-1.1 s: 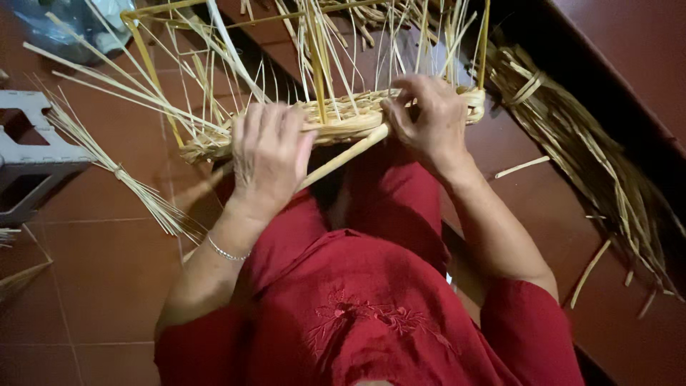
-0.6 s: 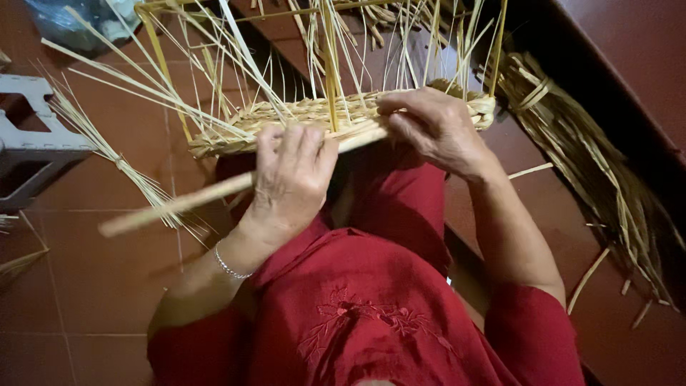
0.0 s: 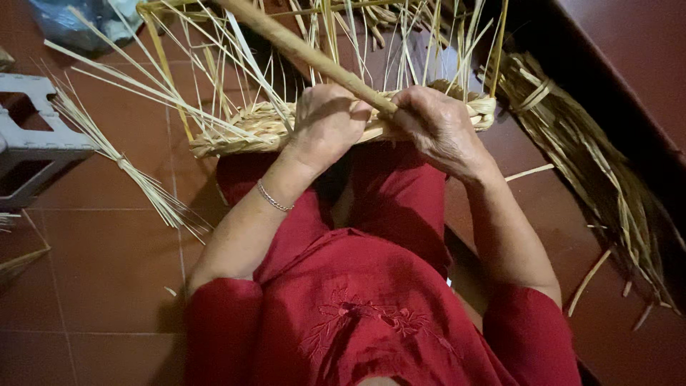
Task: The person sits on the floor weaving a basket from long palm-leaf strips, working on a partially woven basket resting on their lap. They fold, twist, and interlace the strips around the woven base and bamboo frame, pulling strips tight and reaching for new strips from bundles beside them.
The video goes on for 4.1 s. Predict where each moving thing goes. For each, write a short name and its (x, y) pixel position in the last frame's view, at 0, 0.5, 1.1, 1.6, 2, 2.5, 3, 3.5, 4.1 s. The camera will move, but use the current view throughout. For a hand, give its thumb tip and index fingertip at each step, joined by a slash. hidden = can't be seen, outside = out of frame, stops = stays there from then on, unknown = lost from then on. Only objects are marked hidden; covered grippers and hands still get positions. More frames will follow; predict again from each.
partially woven basket with frame: (341, 109) (340, 113) (345, 115) (350, 121) (355, 123) (360, 130) (350, 133) (338, 130) (340, 129)
thick pale palm-leaf strip: (300, 50) (246, 125) (248, 148) (260, 153) (285, 140) (292, 154) (287, 159) (270, 157) (278, 158)
bent golden palm-leaf strip: hidden (337, 204) (335, 208) (377, 216) stops
left hand: (369, 102)/(359, 103) (375, 136)/(376, 124) (328, 153)/(320, 155) (251, 163)/(226, 163) (231, 155)/(219, 155) (248, 172)/(232, 185) (227, 181)/(213, 188) (208, 187)/(195, 191) (226, 184)/(205, 179)
right hand: (393, 114)/(392, 108) (378, 121)/(375, 114) (383, 107)/(388, 117) (408, 118)/(415, 95) (490, 122)/(499, 108) (478, 114)/(493, 106) (460, 132)/(466, 128) (581, 117)/(600, 95) (576, 194)/(584, 191)

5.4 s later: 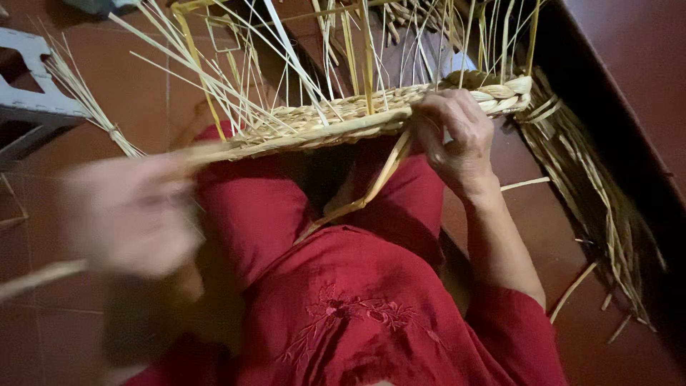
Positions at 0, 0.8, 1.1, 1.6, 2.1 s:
thick pale palm-leaf strip: (295, 139) (284, 148) (278, 151) stops
bent golden palm-leaf strip: (364, 200) (364, 200) (369, 199) (331, 172) (314, 177)
long tan palm-leaf strip: (204, 161) (297, 163) (295, 167) (276, 182) hidden
left hand: (188, 193)/(157, 167) (393, 130)/(396, 126) (383, 152)/(407, 138) (371, 135)/(378, 121) (380, 96)/(380, 93)
right hand: (419, 116)/(421, 107) (418, 127)/(424, 123) (413, 103)/(423, 77) (402, 132)/(396, 110) (403, 123)/(399, 112)

